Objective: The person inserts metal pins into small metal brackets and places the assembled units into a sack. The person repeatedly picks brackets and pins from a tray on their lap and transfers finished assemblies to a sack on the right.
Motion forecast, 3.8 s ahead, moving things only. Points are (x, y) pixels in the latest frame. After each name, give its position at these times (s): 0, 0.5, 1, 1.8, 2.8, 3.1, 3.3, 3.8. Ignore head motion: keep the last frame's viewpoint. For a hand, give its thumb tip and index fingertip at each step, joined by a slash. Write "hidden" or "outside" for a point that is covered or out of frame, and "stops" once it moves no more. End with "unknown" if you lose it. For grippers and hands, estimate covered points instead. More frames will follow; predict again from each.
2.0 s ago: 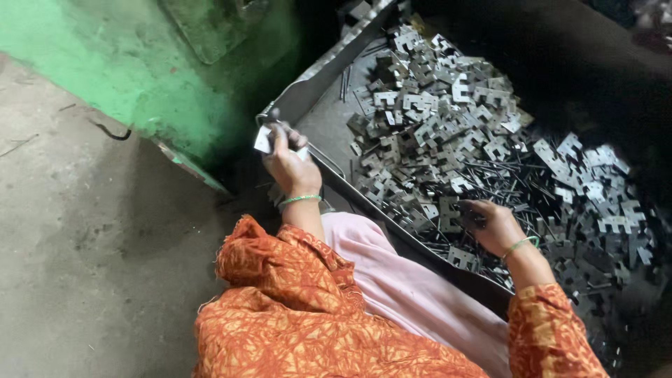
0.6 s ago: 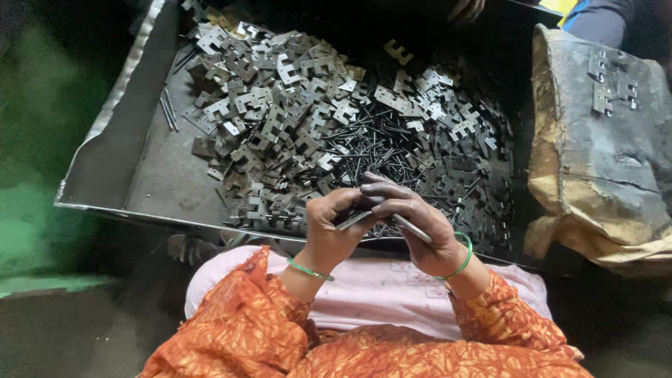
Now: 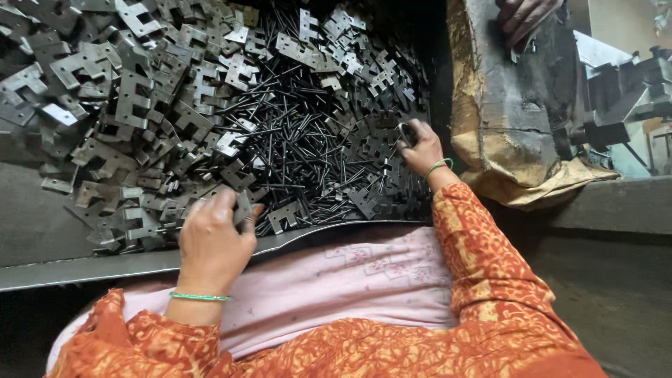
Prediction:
U-shaped metal wire tongs: (405, 133) (388, 133) (387, 148) (417, 149) (381, 169) (385, 144) (390, 175) (391, 139)
metal hinge bracket: (242, 208) (267, 216) (264, 222) stops
left hand: (256, 211)/(235, 209) (272, 220)/(259, 210) (270, 224)/(255, 216) (270, 225)/(255, 215) (266, 233)/(256, 220) stops
right hand: (394, 140)/(403, 120) (376, 138)/(381, 113) (396, 146)/(388, 122) (409, 156)/(418, 136) (386, 176)/(386, 150) (403, 147)/(397, 120) (394, 183)/(400, 162) (377, 151)/(375, 133)

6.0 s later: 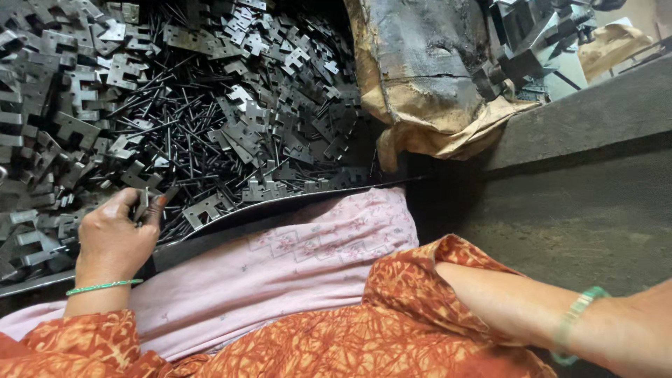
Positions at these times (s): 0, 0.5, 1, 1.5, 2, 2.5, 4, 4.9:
metal hinge bracket: (144, 205) (144, 204) (150, 203) (157, 202) (137, 173) hidden (431, 45) (428, 56)
left hand: (160, 197)/(143, 205) (164, 199)/(147, 207) (166, 200)/(150, 199) (176, 199)/(155, 198) (158, 168)/(145, 171) (171, 166)/(174, 169) (129, 222)/(110, 206) (175, 154)/(184, 147)

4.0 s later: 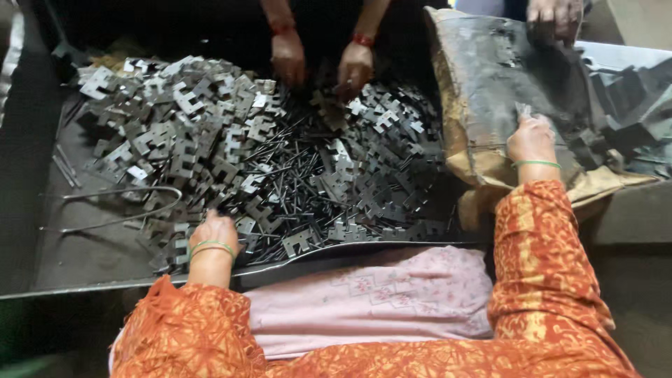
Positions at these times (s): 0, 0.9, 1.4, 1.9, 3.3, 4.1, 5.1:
metal hinge bracket: hidden (382, 193) (357, 180) (414, 140) (537, 132) hidden hidden
metal hinge bracket: hidden hidden hidden hidden (388, 172) (362, 182) (504, 119)
left hand: (240, 245)/(229, 230) (284, 195)/(291, 190) (283, 189)/(285, 183) (287, 219)/(268, 197) (260, 172)/(255, 158) (278, 175)/(276, 170) (235, 225)/(235, 224)
right hand: (517, 122)/(529, 98) (378, 201)/(376, 189) (361, 187)/(365, 159) (424, 147)/(421, 134) (397, 181)/(395, 167) (369, 192)/(367, 176) (496, 124)/(507, 107)

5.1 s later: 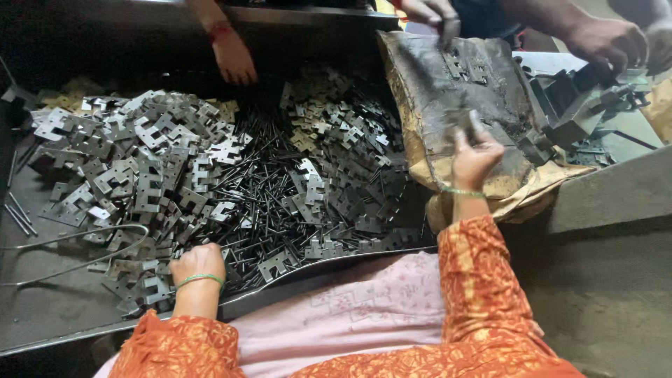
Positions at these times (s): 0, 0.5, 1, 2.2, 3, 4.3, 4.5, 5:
metal hinge bracket: hidden (257, 232) (233, 199) (231, 219) hidden hidden hidden hidden
metal hinge bracket: hidden hidden (346, 204) (334, 197) (480, 135) (480, 135) hidden hidden
metal hinge bracket: hidden hidden hidden hidden hidden hidden (325, 192) (357, 190)
left hand: (212, 253)/(212, 253) (261, 229)/(256, 225) (258, 205)/(250, 192) (254, 215)/(255, 207) (215, 250)/(223, 243) (279, 216)/(264, 210) (268, 205)/(264, 207) (251, 206)/(251, 208)
right hand: (454, 130)/(461, 113) (349, 183)/(346, 168) (347, 209)/(335, 198) (331, 211)/(325, 188) (351, 197)/(348, 176) (303, 211)/(305, 176) (315, 208)/(313, 184) (362, 197)/(358, 183)

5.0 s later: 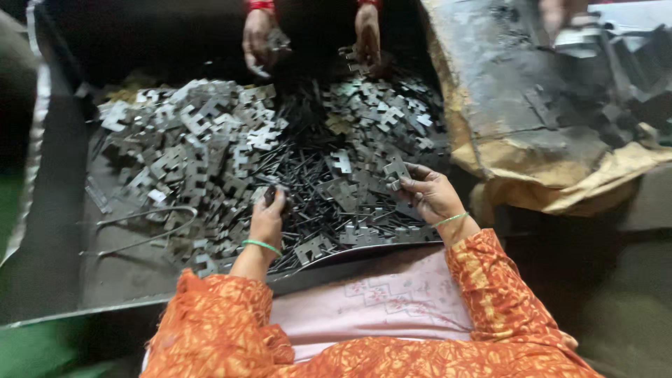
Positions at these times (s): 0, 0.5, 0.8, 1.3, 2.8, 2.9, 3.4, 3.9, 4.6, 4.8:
metal hinge bracket: (396, 172) (341, 193) (429, 127) (542, 106) hidden hidden hidden hidden hidden hidden
metal hinge bracket: hidden hidden hidden hidden (329, 197) (331, 198) (412, 132) (522, 89) (533, 104) (533, 104)
metal hinge bracket: hidden hidden hidden hidden hidden hidden hidden hidden (361, 174) (382, 178)
left hand: (290, 189)/(290, 190) (314, 211)/(292, 203) (252, 224)/(252, 220) (294, 216)/(292, 204) (320, 193)/(334, 190) (331, 210)/(323, 199) (279, 214)/(274, 210) (294, 231)/(289, 230) (312, 211)/(312, 215) (311, 217)/(309, 219)
right hand: (402, 179)/(398, 164) (358, 199)/(352, 180) (440, 139)/(441, 124) (418, 143)/(414, 129) (346, 222)/(330, 197) (356, 205)/(345, 184) (430, 148)/(430, 128) (518, 103)/(514, 83) (351, 184)/(355, 169) (383, 168)/(386, 160)

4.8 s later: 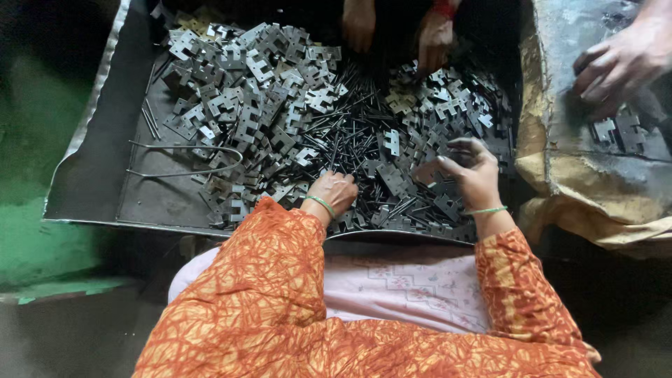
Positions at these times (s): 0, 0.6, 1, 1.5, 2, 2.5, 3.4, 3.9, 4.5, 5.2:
metal hinge bracket: (430, 170) (360, 194) (397, 181) (607, 104) (592, 118) stops
metal hinge bracket: hidden hidden hidden hidden (390, 180) (419, 180) (374, 186) (649, 121) (622, 149) (622, 149)
metal hinge bracket: hidden hidden hidden hidden hidden hidden hidden hidden (389, 204) (420, 170)
metal hinge bracket: hidden hidden hidden hidden hidden hidden hidden hidden (330, 161) (302, 164)
left hand: (347, 192)/(345, 194) (346, 175)/(359, 176) (287, 192)/(288, 183) (323, 191)/(326, 183) (330, 150)/(329, 136) (354, 193)/(356, 191) (375, 193)/(366, 182) (294, 190)/(294, 189) (339, 161)/(339, 160) (314, 163)/(315, 164)
right hand: (436, 161)/(441, 153) (381, 207)/(375, 186) (413, 189)/(407, 172) (597, 123)/(615, 94) (396, 183)/(400, 170) (425, 168)/(427, 162) (387, 204)/(380, 177) (634, 144)/(654, 123) (400, 213)/(399, 196) (429, 180)/(427, 167)

